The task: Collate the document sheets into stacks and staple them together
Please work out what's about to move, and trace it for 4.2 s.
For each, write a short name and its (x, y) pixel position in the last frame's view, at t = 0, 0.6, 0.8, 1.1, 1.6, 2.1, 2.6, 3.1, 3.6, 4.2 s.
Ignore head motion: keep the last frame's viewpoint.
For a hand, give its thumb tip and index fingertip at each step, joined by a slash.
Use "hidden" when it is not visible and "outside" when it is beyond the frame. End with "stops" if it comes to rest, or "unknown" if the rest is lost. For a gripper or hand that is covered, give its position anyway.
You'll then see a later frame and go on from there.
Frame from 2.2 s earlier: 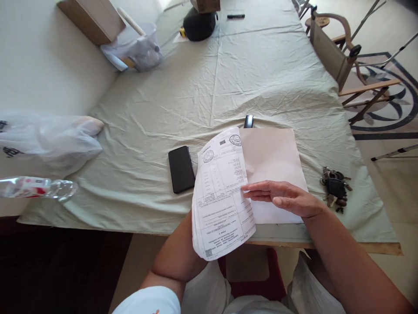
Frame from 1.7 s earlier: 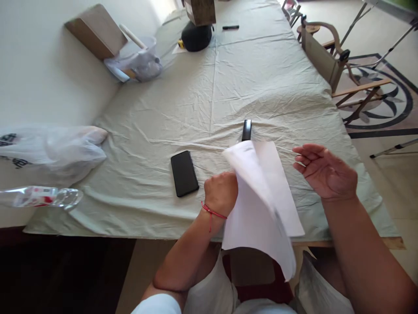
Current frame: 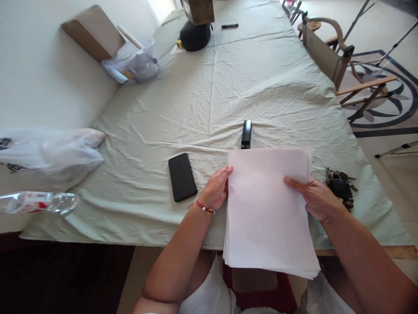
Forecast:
stack of white document sheets: (269, 211) (265, 231) (262, 232) (263, 230) (261, 236) (260, 236) (261, 239) (259, 236) (261, 229) (264, 222)
left hand: (239, 167)/(241, 170) (246, 175)/(249, 185) (247, 175)/(249, 185) (246, 175)/(248, 184) (247, 177)/(253, 187) (251, 179)/(252, 190) (247, 175)/(249, 187) (252, 179)/(251, 191) (253, 177)/(249, 191) (244, 179)/(237, 187)
right hand: (283, 178)/(281, 179) (270, 169)/(264, 162) (268, 171)/(263, 166) (268, 171)/(265, 168) (262, 171)/(259, 172) (259, 172)/(253, 171) (255, 177)/(249, 177) (261, 170)/(264, 178) (262, 167)/(267, 176) (245, 133)/(246, 122)

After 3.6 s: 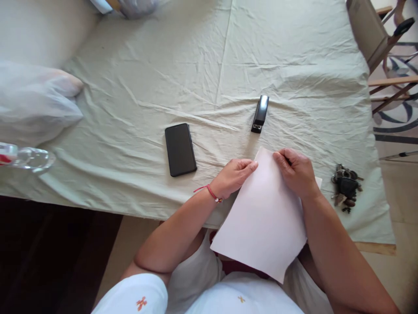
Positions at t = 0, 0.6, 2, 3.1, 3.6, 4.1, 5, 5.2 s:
stack of white document sheets: (264, 216) (268, 210) (261, 214) (270, 227) (259, 192) (270, 182) (274, 160) (276, 160)
black stapler: (260, 114) (260, 113) (258, 129) (261, 119) (261, 119) (261, 119) hidden hidden
left hand: (268, 163)/(256, 176) (251, 162)/(243, 170) (246, 160)/(242, 168) (256, 171)/(248, 180) (243, 147)/(243, 152) (239, 143)/(239, 148) (251, 146)/(250, 156) (249, 146)/(246, 158)
right hand: (275, 153)/(277, 164) (260, 110)/(262, 98) (257, 121)/(252, 113) (289, 139)/(288, 130) (302, 153)/(311, 140) (302, 158)/(297, 155) (307, 154)/(305, 159) (310, 154)/(309, 159)

